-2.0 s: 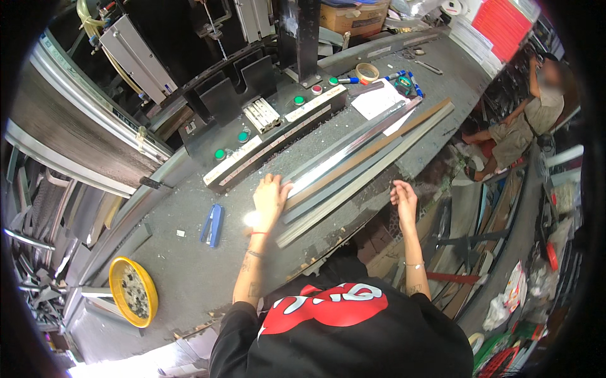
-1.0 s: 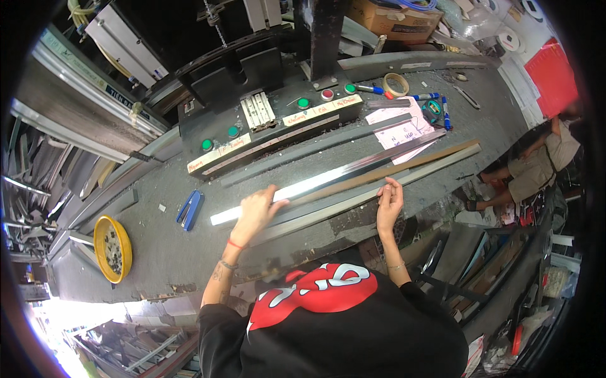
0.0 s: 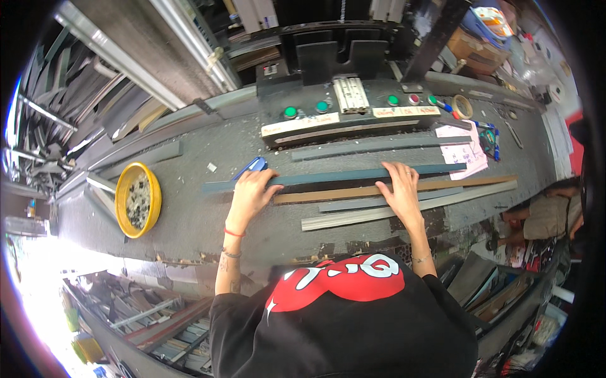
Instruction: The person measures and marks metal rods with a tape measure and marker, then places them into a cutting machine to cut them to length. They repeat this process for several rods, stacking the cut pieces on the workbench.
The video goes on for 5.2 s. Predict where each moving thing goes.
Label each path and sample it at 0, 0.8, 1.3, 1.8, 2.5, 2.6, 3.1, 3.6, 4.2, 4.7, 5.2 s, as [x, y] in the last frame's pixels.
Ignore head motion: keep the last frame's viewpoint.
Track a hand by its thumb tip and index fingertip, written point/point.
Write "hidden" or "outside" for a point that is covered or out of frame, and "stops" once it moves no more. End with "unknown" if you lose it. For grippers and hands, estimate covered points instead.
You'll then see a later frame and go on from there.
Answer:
teal and silver metal strip: [331, 176] [319, 170] [223, 146] [171, 116] [227, 107] [234, 105] [283, 95] [276, 105] [279, 100] [390, 85] [396, 84]
left hand: [281, 188]/[274, 177] [261, 196]/[254, 183] [161, 179]/[149, 165] [115, 150]/[107, 139] [171, 132]/[165, 119] [174, 129]/[170, 117] [179, 119]/[168, 118] [196, 131]/[195, 112] [205, 129]/[200, 115] [290, 151]/[288, 124] [292, 150]/[294, 124]
right hand: [379, 183]/[385, 160] [352, 170]/[352, 155] [263, 136]/[262, 105] [224, 100]/[221, 83] [396, 190]/[401, 179] [402, 206]/[408, 196] [393, 168]/[396, 153] [444, 94]/[453, 80] [434, 87]/[435, 76] [446, 86]/[447, 76] [447, 87]/[448, 77]

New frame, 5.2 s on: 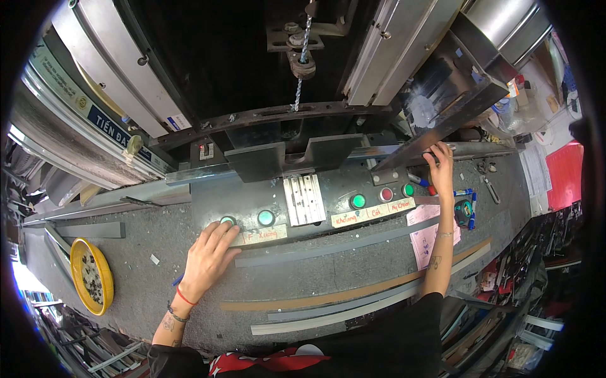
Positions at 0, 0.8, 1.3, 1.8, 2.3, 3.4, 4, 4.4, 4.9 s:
teal and silver metal strip: [365, 152] [365, 152] [227, 173] [227, 173] [227, 173] [227, 173] [227, 173] [224, 162] [145, 169]
left hand: [236, 252]/[236, 227] [235, 253]/[238, 225] [267, 248]/[274, 227] [269, 252]/[272, 231] [278, 287]/[278, 271] [246, 250]/[238, 227] [275, 238]/[280, 207] [176, 182]/[168, 169] [97, 190]/[95, 172]
right hand: [426, 154]/[429, 142] [430, 154]/[437, 143] [399, 213]/[399, 203] [384, 198]/[384, 193] [385, 196]/[385, 191] [401, 196]/[404, 188] [401, 196]/[407, 186] [449, 231]/[459, 216] [435, 253]/[442, 240]

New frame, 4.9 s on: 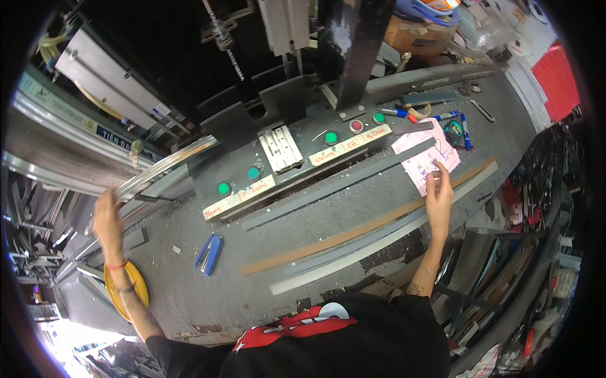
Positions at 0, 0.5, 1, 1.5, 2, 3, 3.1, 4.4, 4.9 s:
teal and silver metal strip: [151, 175] [171, 240] [320, 223] [326, 213] stops
gray and silver metal strip: [341, 182] [341, 182] [341, 182] [341, 182] [345, 174] [278, 218] [274, 219] [154, 188] [163, 178]
left hand: [115, 204]/[110, 189] [115, 286]/[106, 277] [238, 247]/[235, 236] [254, 246]/[249, 235] [280, 228]/[278, 214] [206, 245]/[202, 231] [200, 246]/[196, 232] [118, 223]/[112, 218] [130, 205]/[124, 201]
right hand: [430, 174]/[435, 161] [433, 181]/[437, 169] [447, 200]/[453, 189] [443, 227]/[457, 221] [431, 220]/[446, 212] [356, 202]/[355, 176] [352, 204]/[350, 181] [406, 188]/[405, 177] [430, 115]/[432, 101]

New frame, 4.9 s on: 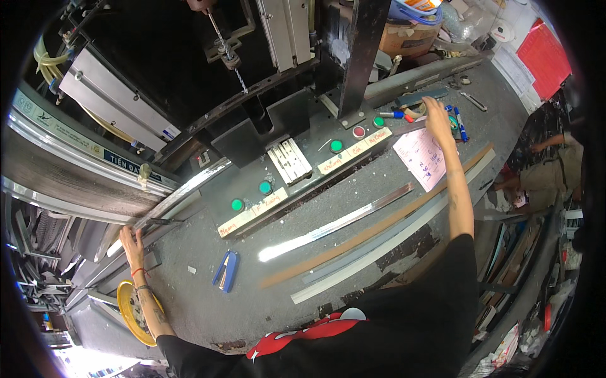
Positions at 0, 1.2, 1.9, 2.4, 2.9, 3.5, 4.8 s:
gray and silver metal strip: [170, 200] [139, 257] [139, 257] [172, 199] [220, 169] [270, 140] [220, 170]
short teal strip offcut: [421, 95] [233, 300] [109, 320] hidden hidden hidden hidden
left hand: [139, 229]/[132, 226] [237, 303]/[213, 254] [104, 310]/[99, 322] [180, 206]/[170, 192] [210, 188]/[201, 177] [223, 180]/[215, 169] [260, 230]/[248, 209]
right hand: [425, 113]/[425, 99] [220, 268]/[224, 250] [303, 253]/[298, 224] [381, 245]/[378, 228] [391, 214]/[386, 202] [390, 117]/[385, 109] [376, 95]/[372, 86]

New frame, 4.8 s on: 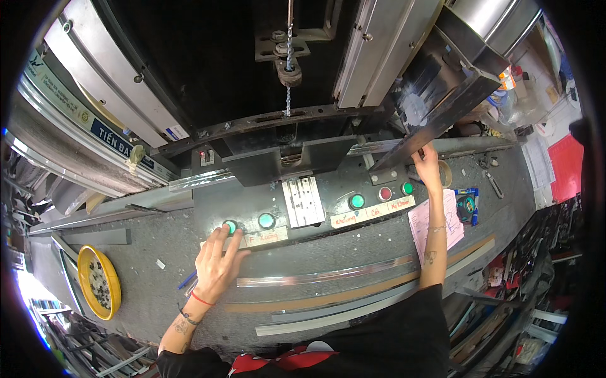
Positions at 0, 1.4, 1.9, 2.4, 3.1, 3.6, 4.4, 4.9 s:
gray and silver metal strip: [223, 175] [223, 175] [223, 175] [223, 175] [223, 175] [226, 172] [231, 168] [157, 180]
short gray strip offcut: hidden hidden hidden hidden [480, 196] [178, 187] hidden hidden
left hand: [245, 252]/[239, 231] [276, 272]/[277, 255] [265, 277]/[267, 266] [257, 263]/[258, 252] [259, 234]/[253, 210] [287, 226]/[283, 204] [225, 175]/[216, 160] [99, 213]/[99, 196]
right hand: [410, 151]/[410, 140] [381, 191]/[385, 196] [385, 195]/[385, 195] [418, 183]/[421, 174] [477, 192]/[477, 180] [89, 308]/[80, 251] [324, 341]/[316, 328] [298, 331]/[295, 315]

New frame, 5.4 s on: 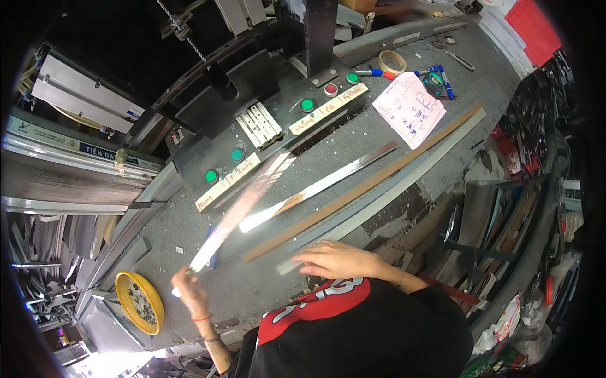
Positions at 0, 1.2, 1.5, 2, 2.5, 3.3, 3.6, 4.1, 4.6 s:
gray and silver metal strip: [240, 210] [298, 174] stops
brown metal strip: [365, 186] [282, 214] [184, 243] [110, 220] [131, 204] [204, 147] [208, 141] [212, 147] [300, 84]
left hand: [192, 274]/[184, 264] [202, 262]/[191, 249] [127, 295]/[120, 282] [93, 267]/[83, 265] [115, 236]/[106, 230] [140, 217]/[133, 207] [140, 213]/[135, 201] [137, 236]/[128, 226] [230, 205]/[223, 183]
right hand: [302, 272]/[294, 258] [389, 156]/[384, 145] [210, 243]/[188, 223] [124, 210]/[114, 199] [148, 203]/[135, 182] [359, 174]/[352, 164] [380, 88]/[375, 79] [371, 44]/[365, 37] [368, 49]/[363, 38]

